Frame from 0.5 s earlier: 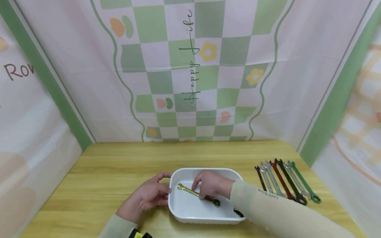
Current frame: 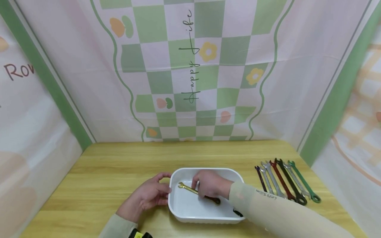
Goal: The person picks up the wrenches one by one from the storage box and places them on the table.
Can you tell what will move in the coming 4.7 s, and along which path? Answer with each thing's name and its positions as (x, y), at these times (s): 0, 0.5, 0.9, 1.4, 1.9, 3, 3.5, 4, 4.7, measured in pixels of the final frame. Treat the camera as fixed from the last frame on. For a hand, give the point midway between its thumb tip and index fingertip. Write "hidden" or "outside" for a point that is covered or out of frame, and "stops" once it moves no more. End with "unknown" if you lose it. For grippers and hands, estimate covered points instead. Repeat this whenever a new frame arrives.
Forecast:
gold wrench: (199, 194) (200, 193) (201, 192) (200, 187) (206, 180) (245, 158) (250, 180) (252, 182) hidden
right hand: (207, 193) (206, 192) (207, 191) (205, 186) (208, 176) (250, 153) (257, 174) (259, 177) unknown

